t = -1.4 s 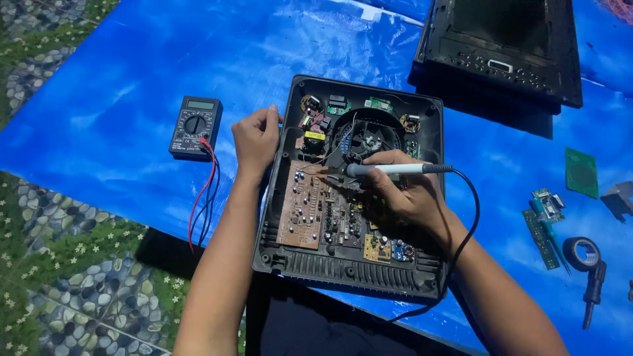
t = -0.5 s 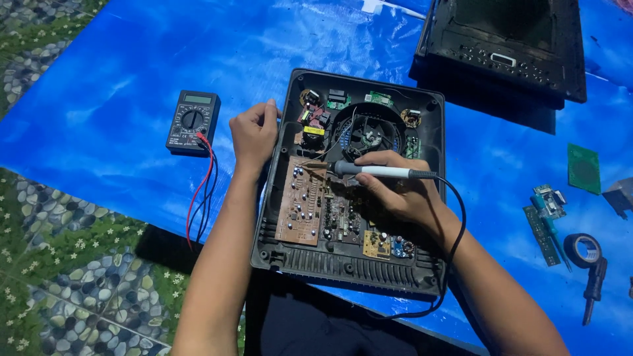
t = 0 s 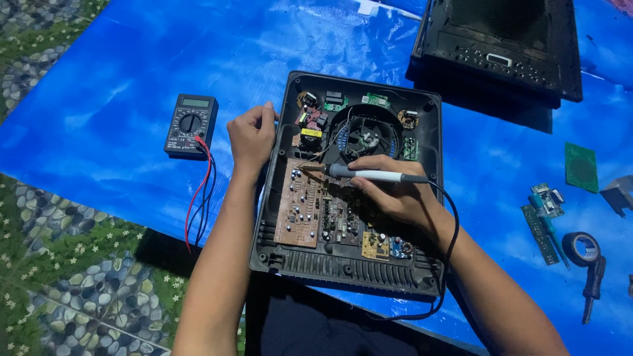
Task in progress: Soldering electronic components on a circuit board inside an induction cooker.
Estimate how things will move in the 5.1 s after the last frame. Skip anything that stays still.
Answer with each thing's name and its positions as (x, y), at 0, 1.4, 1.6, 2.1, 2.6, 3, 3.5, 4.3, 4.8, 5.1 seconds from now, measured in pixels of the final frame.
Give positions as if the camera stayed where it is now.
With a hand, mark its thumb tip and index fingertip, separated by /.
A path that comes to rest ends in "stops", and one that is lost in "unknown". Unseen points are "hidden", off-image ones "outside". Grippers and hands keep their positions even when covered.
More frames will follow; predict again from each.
corded white and grey soldering iron: (366, 174) (367, 175) (366, 175) (367, 174) (366, 174) (368, 174) (422, 170) (522, 61) (435, 80) (420, 87)
right hand: (356, 179)/(351, 166) (355, 180)/(351, 168) (356, 179)/(351, 167) (356, 179)/(351, 166) (357, 180)/(351, 167) (358, 180)/(352, 169) (405, 164)/(399, 163) (511, 49)/(511, 52) (422, 72)/(422, 81) (406, 76)/(409, 87)

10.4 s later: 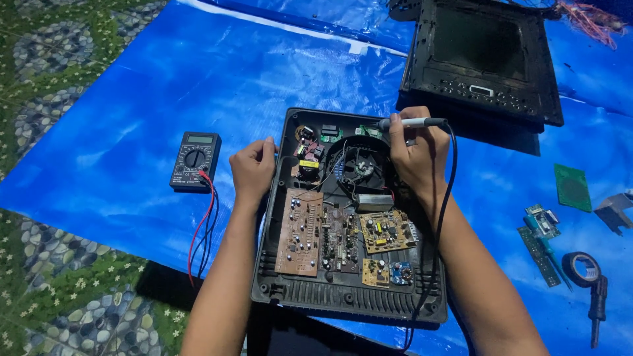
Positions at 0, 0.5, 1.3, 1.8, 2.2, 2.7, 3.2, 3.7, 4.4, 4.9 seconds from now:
right hand: (393, 112)/(396, 120) (396, 110)/(399, 117) (395, 111)/(398, 118) (396, 112)/(398, 117) (395, 113)/(398, 117) (393, 114)/(399, 119) (393, 114)/(395, 120) (394, 115)/(396, 121) (394, 117)/(398, 119) (402, 118)/(412, 122)

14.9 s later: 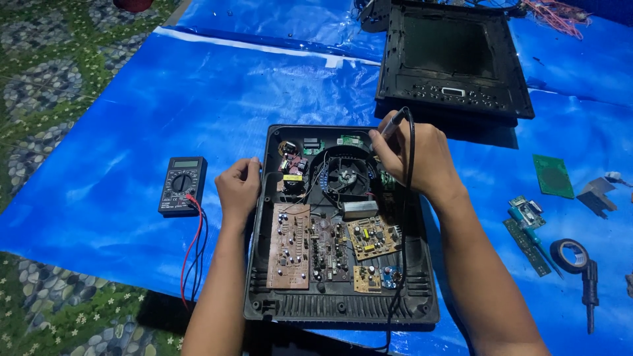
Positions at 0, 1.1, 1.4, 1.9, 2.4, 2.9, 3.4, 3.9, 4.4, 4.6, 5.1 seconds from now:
corded white and grey soldering iron: (389, 130) (389, 130) (389, 130) (389, 131) (390, 130) (390, 132) (395, 133) (387, 156) stops
right hand: (376, 133)/(382, 140) (376, 134)/(382, 139) (377, 133)/(381, 139) (376, 133)/(382, 139) (377, 133)/(383, 138) (378, 136)/(383, 140) (382, 137)/(387, 140) (375, 167)/(381, 172) stops

